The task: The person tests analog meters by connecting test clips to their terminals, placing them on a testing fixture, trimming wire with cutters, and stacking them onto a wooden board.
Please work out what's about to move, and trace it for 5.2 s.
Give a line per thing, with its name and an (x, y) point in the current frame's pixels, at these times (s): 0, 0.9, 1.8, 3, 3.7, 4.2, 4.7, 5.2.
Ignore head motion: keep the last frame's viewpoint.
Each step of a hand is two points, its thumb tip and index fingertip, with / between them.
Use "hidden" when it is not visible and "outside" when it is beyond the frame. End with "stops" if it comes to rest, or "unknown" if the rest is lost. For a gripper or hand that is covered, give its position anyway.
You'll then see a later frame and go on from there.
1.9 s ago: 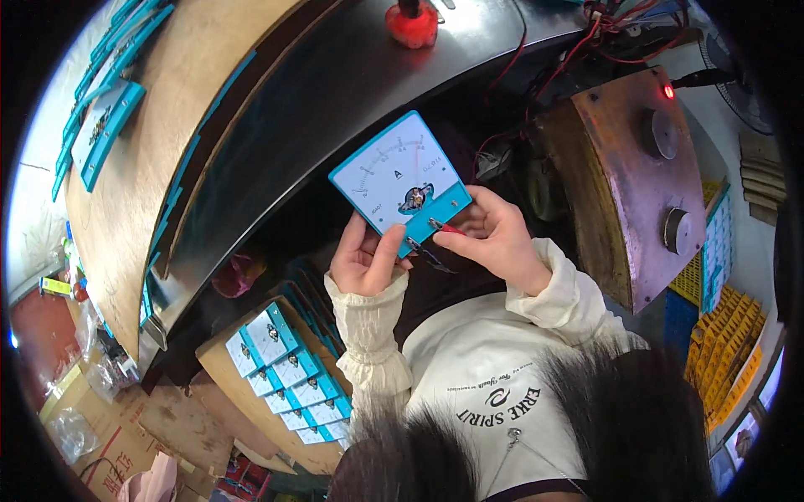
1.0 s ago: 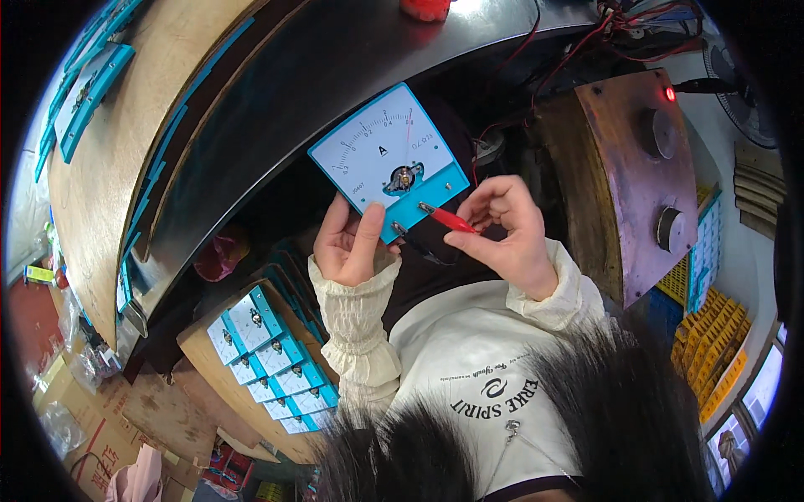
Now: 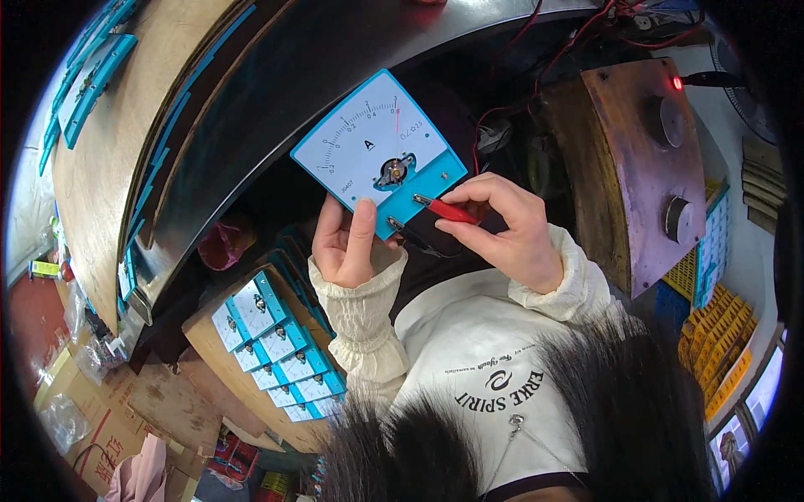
blue and white analog ammeter: (378, 153) (568, 122) (439, 139) (363, 158) (364, 153) (230, 294) (324, 412) hidden
red alligator test clip with lead: (448, 211) hidden (470, 203) (431, 212) (427, 207) (410, 220) (439, 134) (461, 155)
black alligator test clip with lead: (411, 237) (396, 174) hidden (398, 239) (390, 232) hidden hidden hidden
left hand: (363, 200)/(358, 171) (391, 206)/(380, 139) (432, 194)/(417, 161) (352, 210)/(343, 179) (347, 200)/(337, 168) (288, 328)/(265, 330) (337, 429)/(331, 429) (195, 367)/(184, 358)
right hand: (447, 227)/(452, 200) (523, 161)/(611, 153) (435, 208)/(510, 110) (438, 228)/(434, 203) (438, 211)/(443, 197) (398, 228)/(385, 213) (425, 144)/(421, 128) (449, 162)/(453, 147)

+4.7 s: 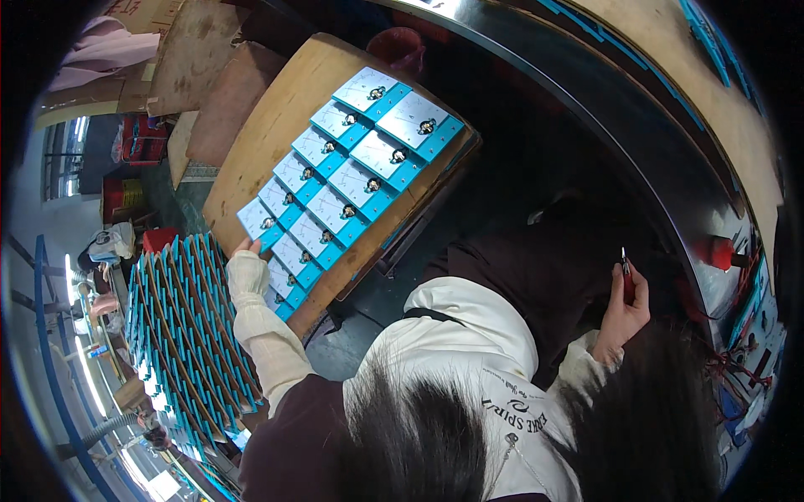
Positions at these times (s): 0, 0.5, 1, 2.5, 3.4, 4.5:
blue and white analog ammeter: (260, 222) hidden hidden (447, 274) hidden hidden
blue and white analog ammeter: (696, 29) (696, 29) hidden (668, 244) (600, 464) (588, 468)
red alligator test clip with lead: (627, 279) (617, 299) (600, 317) (628, 297) hidden hidden
black alligator test clip with lead: hidden hidden hidden (616, 282) (611, 310) (606, 312)
left hand: (258, 248)/(252, 241) (357, 63)/(354, 46) (623, 10)/outside (634, 244)/(635, 223) (612, 314)/(635, 293) (609, 316)/(626, 299)
right hand: (619, 270)/(626, 263) (612, 292)/(621, 291) (593, 311)/(603, 313) (622, 297)/(632, 306) (600, 441)/(588, 472) (592, 450)/(571, 482)

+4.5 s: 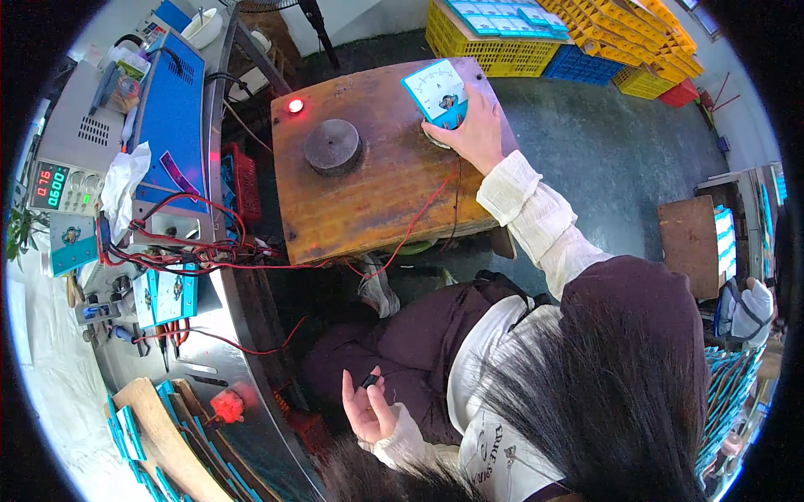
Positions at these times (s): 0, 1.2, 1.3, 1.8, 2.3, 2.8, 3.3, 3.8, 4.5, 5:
blue and white analog ammeter: (438, 94) (333, 293) (332, 396) (335, 434) (330, 423) (329, 410) (326, 408) (321, 108) (321, 336) (334, 422)
red alligator test clip with lead: hidden (377, 317) (370, 408) (372, 435) (369, 421) (367, 414) (361, 406) (361, 384) (363, 353) (373, 418)
black alligator test clip with lead: (369, 382) (365, 392) (368, 404) (385, 454) (380, 445) (380, 433) (373, 426) (350, 393) (369, 421) (382, 440)
left hand: (369, 386)/(342, 373) (377, 393)/(349, 386) (362, 422)/(341, 420) (357, 465)/(339, 457) (351, 453)/(333, 445) (349, 442)/(331, 433) (351, 430)/(339, 420) (365, 396)/(326, 392) (361, 404)/(335, 399) (360, 452)/(342, 442)
right hand: (427, 127)/(469, 84) (371, 327)/(339, 267) (373, 414)/(310, 381) (384, 442)/(369, 433) (381, 428)/(367, 420) (378, 419)/(364, 412) (378, 420)/(322, 388) (320, 146)/(329, 107) (355, 367)/(304, 322) (386, 424)/(373, 414)

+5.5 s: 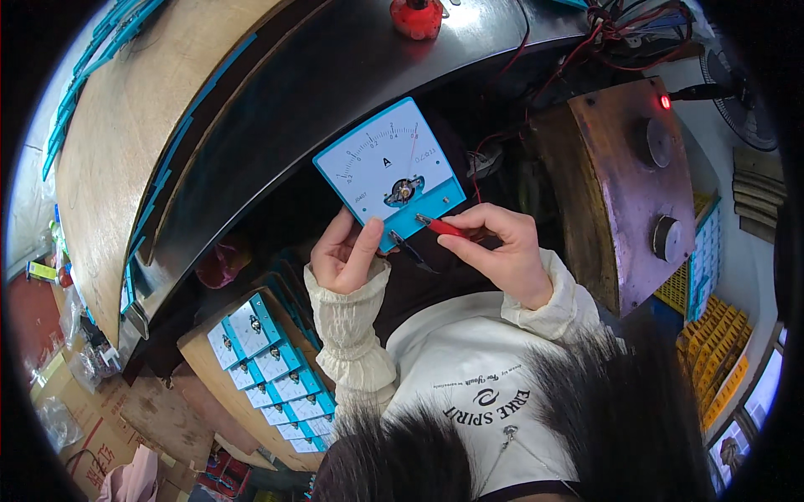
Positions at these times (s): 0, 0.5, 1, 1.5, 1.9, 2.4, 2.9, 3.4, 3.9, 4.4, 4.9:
blue and white analog ammeter: (389, 173) (375, 169) (356, 171) (382, 164) (352, 153) (266, 458) (320, 439) (320, 441) (320, 447) (319, 461) (319, 461)
blue and white analog ammeter: (128, 25) (128, 25) (128, 25) (128, 25) (128, 25) (128, 25) (128, 25) (128, 25) (66, 150) (375, 147) (396, 150)
red alligator test clip with lead: (443, 227) (441, 216) (423, 213) (451, 212) (512, 200) (409, 222) (433, 190) (451, 203) (504, 198) (467, 238) (472, 210)
black alligator test clip with lead: (408, 250) (407, 244) (393, 247) (412, 240) hidden hidden hidden (82, 213) (227, 208) (435, 223) (432, 222)
left hand: (373, 222)/(368, 190) (366, 222)/(364, 193) (348, 227)/(347, 202) (370, 216)/(371, 189) (369, 208)/(361, 192) (288, 463)/(278, 465) (323, 447)/(329, 452) (88, 224)/(49, 191) (121, 186)/(97, 169) (368, 195)/(352, 162) (387, 193)/(374, 166)
right hand: (446, 242)/(449, 224) (445, 231)/(446, 211) (432, 226)/(431, 206) (448, 225)/(455, 206) (492, 216)/(499, 188) (401, 233)/(395, 220) (425, 200)/(421, 187) (446, 209)/(448, 195) (491, 206)/(502, 195) (445, 238)/(453, 225) (461, 225)/(475, 207)

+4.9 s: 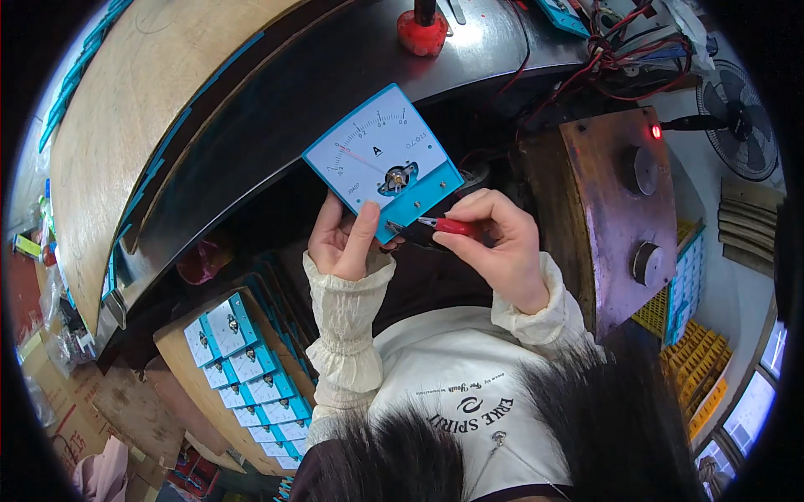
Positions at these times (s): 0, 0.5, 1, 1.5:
blue and white analog ammeter: (383, 162) (377, 155) (547, 164) (656, 252)
red alligator test clip with lead: (452, 226) (439, 214) hidden hidden
black alligator test clip with lead: (412, 235) (409, 232) (460, 223) (456, 199)
left hand: (370, 203)/(360, 176) (362, 199)/(352, 172) (457, 236)/(450, 180) (437, 166)/(453, 173)
right hand: (440, 239)/(455, 222) (430, 227)/(446, 210) (519, 217)/(590, 182) (639, 244)/(661, 277)

